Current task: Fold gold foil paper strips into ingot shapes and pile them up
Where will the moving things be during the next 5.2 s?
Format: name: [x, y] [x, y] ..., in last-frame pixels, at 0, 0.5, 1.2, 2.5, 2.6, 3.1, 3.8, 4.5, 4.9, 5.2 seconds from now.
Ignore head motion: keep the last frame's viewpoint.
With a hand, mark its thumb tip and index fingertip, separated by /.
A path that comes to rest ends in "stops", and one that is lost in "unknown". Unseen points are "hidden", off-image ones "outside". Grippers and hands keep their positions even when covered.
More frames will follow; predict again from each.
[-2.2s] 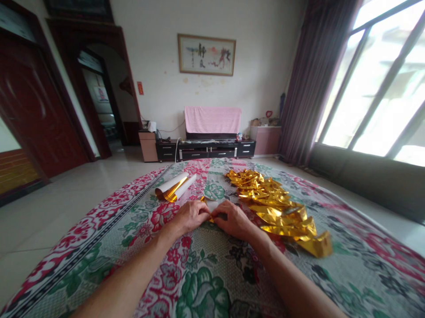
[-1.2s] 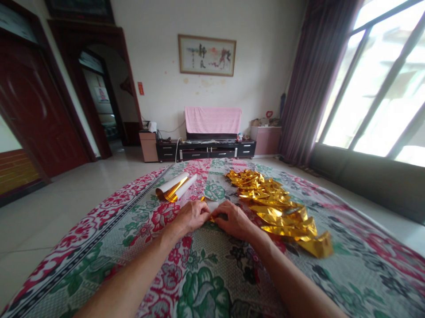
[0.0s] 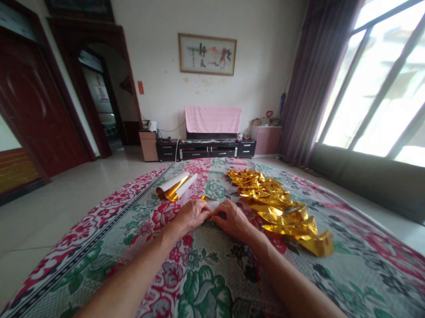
left hand: [210, 213]/[210, 216] [210, 214]/[206, 214] [208, 214]/[205, 215] [198, 206]/[202, 205] [195, 203]/[201, 200] [196, 208]/[204, 210] [196, 212]/[206, 210] [200, 209]/[208, 209] [200, 204]/[208, 201] [198, 209]/[209, 206]
right hand: [215, 217]/[215, 218] [214, 217]/[215, 218] [214, 216]/[213, 219] [214, 216]/[213, 218] [214, 217]/[213, 218] [217, 215]/[215, 217] [224, 208]/[219, 211] stops

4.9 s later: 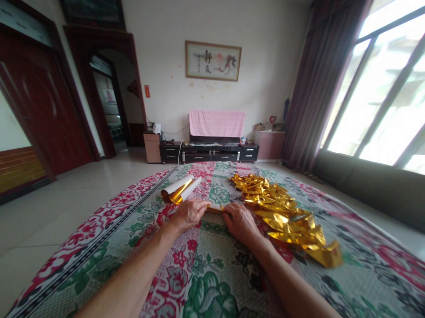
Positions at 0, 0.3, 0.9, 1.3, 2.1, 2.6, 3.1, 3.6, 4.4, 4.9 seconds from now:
gold foil paper sheet: [215, 209] [215, 209] [216, 210] [215, 209] [215, 209] [215, 210] [217, 205] stops
left hand: [205, 209]/[212, 206] [203, 213]/[213, 211] [205, 211]/[213, 208] [204, 207]/[208, 200] [205, 208]/[207, 211] [203, 210]/[208, 213] [206, 199]/[206, 204] [210, 199]/[211, 194] [205, 196]/[207, 195] [204, 197]/[207, 195]
right hand: [226, 213]/[224, 215] [227, 213]/[224, 216] [228, 214]/[225, 219] [227, 209]/[225, 210] [226, 209]/[225, 207] [227, 214]/[225, 215] [230, 205]/[226, 207] [232, 203]/[228, 203] [230, 204]/[226, 205] [229, 206]/[225, 206]

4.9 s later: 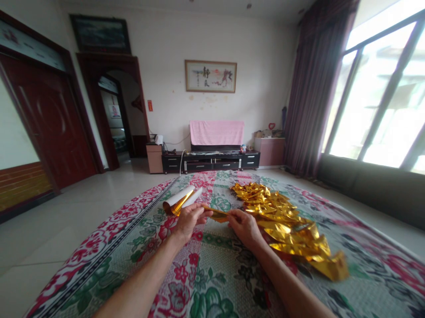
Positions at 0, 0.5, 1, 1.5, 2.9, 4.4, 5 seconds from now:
gold foil paper sheet: [220, 216] [219, 216] [217, 214] [219, 215] [218, 222] [218, 225] [217, 227]
left hand: [205, 208]/[207, 206] [207, 207]/[207, 206] [205, 207]/[205, 207] [207, 213]/[209, 210] [213, 218]/[214, 220] [216, 221]/[215, 223] [216, 220]/[215, 224]
right hand: [230, 216]/[226, 217] [229, 217]/[225, 217] [228, 212]/[226, 213] [231, 208]/[229, 211] [225, 215]/[222, 214] [225, 211]/[222, 215] [221, 217]/[223, 216]

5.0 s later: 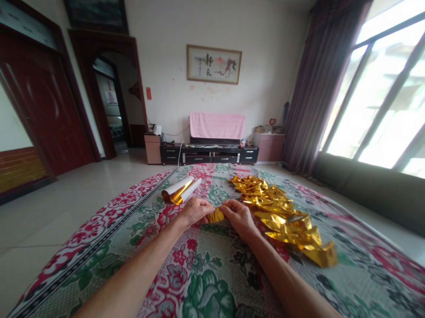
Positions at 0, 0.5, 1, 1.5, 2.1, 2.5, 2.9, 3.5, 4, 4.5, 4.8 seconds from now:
gold foil paper sheet: [215, 216] [214, 216] [214, 214] [213, 213] [213, 209] [215, 211] [217, 203] stops
left hand: [215, 210]/[213, 214] [211, 214]/[211, 214] [203, 215]/[208, 208] [201, 213]/[208, 205] [195, 218]/[207, 208] [208, 208]/[212, 207] [211, 205]/[215, 201] [212, 202]/[215, 198] [212, 204]/[215, 200] stops
right hand: [220, 206]/[221, 206] [221, 206]/[221, 205] [225, 203]/[220, 201] [226, 202]/[222, 201] [228, 200]/[224, 198] [226, 201]/[222, 199] [227, 198]/[227, 194] [225, 199]/[222, 198] [224, 200]/[222, 197] [222, 202]/[220, 197] [222, 202]/[218, 199]

